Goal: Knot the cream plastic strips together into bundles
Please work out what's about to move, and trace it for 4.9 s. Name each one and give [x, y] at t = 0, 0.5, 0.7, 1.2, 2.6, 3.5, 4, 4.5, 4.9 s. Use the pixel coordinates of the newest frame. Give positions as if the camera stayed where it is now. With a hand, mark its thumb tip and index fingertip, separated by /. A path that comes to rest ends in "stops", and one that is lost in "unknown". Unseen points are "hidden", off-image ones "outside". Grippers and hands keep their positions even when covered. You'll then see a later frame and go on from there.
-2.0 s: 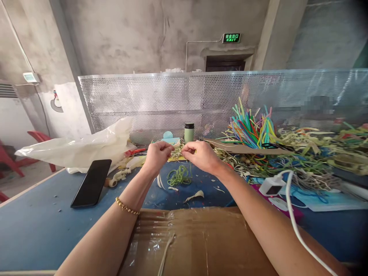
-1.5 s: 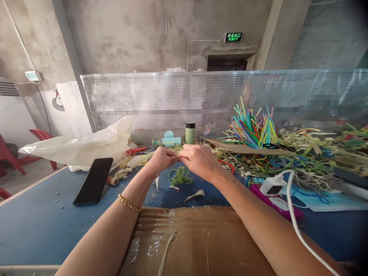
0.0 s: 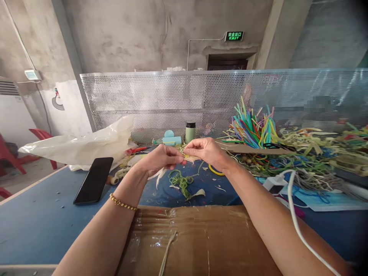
bundle of cream plastic strips: [163, 170] [163, 170] [176, 152] [184, 150] [173, 164] [170, 169] [173, 170] [170, 173] [170, 174]
tangled green string: [182, 183] [182, 183] [183, 183] [192, 184] [195, 184] [192, 189] [195, 185] stops
left hand: [185, 160]/[184, 164] [175, 143]/[175, 150] [176, 151]/[177, 156] [184, 148]/[184, 154] [179, 141]/[178, 142] [178, 148]/[176, 150] [183, 149]/[183, 150] [184, 150]/[181, 147] [182, 154]/[184, 151]
right hand: [183, 152]/[184, 154] [180, 151]/[178, 157] [181, 150]/[180, 154] [184, 148]/[187, 152] [175, 147]/[175, 151] [181, 153]/[179, 150] [185, 147]/[183, 151] [184, 148]/[183, 154] [184, 147]/[186, 154]

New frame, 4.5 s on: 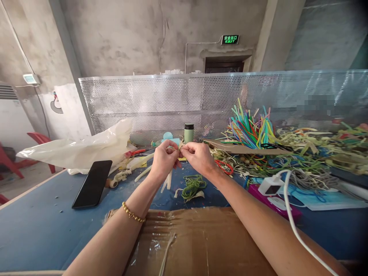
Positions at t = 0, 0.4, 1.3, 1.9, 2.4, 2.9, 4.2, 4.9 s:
left hand: [182, 152]/[179, 150] [180, 156]/[182, 153] [179, 154]/[178, 159] [180, 160]/[183, 163] [182, 154]/[181, 158] [183, 153]/[181, 157] [180, 156]/[181, 155] [180, 158]/[181, 157]
right hand: [182, 150]/[181, 156] [182, 149]/[184, 156] [180, 152]/[189, 160] [182, 148]/[181, 154] stops

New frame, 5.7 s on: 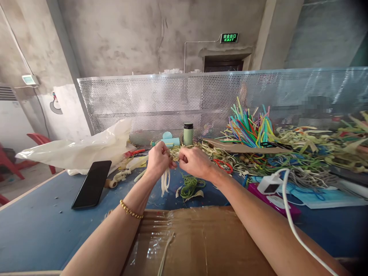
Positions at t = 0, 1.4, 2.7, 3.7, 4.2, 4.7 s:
bundle of cream plastic strips: [166, 176] [175, 175] [181, 179] [177, 176] stops
left hand: [169, 154]/[169, 151] [175, 152]/[173, 155] [177, 153]/[175, 156] [178, 153]/[175, 150] stops
right hand: [183, 160]/[182, 162] [177, 161]/[178, 162] [178, 156]/[179, 159] [183, 153]/[181, 153] [180, 161]/[180, 161] [182, 157]/[182, 160]

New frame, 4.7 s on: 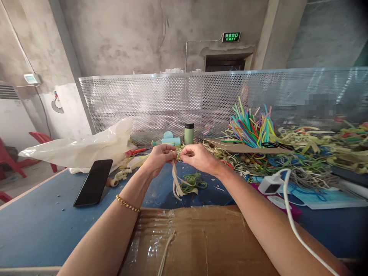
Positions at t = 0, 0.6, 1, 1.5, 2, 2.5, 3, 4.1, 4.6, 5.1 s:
bundle of cream plastic strips: [175, 176] [176, 176] [178, 176] [180, 175] [180, 175] [185, 175] stops
left hand: [179, 153]/[177, 150] [179, 153]/[177, 150] [181, 156]/[180, 157] [184, 154]/[181, 155] [185, 151]/[176, 153] [182, 152]/[177, 151] [182, 153]/[180, 149] [178, 154]/[180, 153] [178, 156]/[180, 153] [180, 153]/[184, 151]
right hand: [183, 157]/[183, 160] [180, 155]/[181, 159] [181, 152]/[180, 155] [181, 151]/[181, 153] [180, 151]/[175, 152] [178, 151]/[177, 154] [179, 148]/[180, 151] [181, 153]/[182, 157] [181, 153]/[183, 158] [178, 148]/[186, 155]

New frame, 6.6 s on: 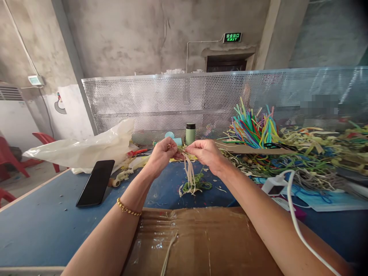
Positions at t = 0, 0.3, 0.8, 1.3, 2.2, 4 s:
bundle of cream plastic strips: [189, 171] [188, 172] [180, 172] [173, 168] [173, 174] [163, 179]
left hand: [180, 147]/[176, 149] [180, 149]/[176, 151] [178, 151]/[176, 151] [173, 148]/[171, 148] [184, 151]/[182, 156] [179, 157]/[177, 159]
right hand: [185, 149]/[187, 152] [189, 150]/[190, 153] [194, 150]/[195, 154] [196, 149]/[196, 153] [190, 148]/[190, 151] [215, 168]/[214, 163]

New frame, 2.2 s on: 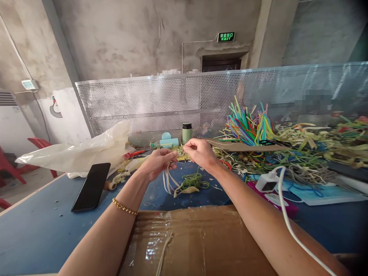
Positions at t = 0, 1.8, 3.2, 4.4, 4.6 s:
bundle of cream plastic strips: [168, 175] [158, 179] [151, 167] stops
scissors with yellow and red handles: hidden [213, 167] [191, 161] [189, 160] [190, 155]
left hand: [179, 151]/[177, 156] [174, 158]/[172, 159] [161, 152]/[161, 148] [165, 154]/[161, 146] [161, 155]/[161, 145]
right hand: [185, 148]/[185, 151] [211, 166]/[210, 162] [183, 162]/[183, 163] [178, 165]/[181, 161] [178, 156]/[184, 155]

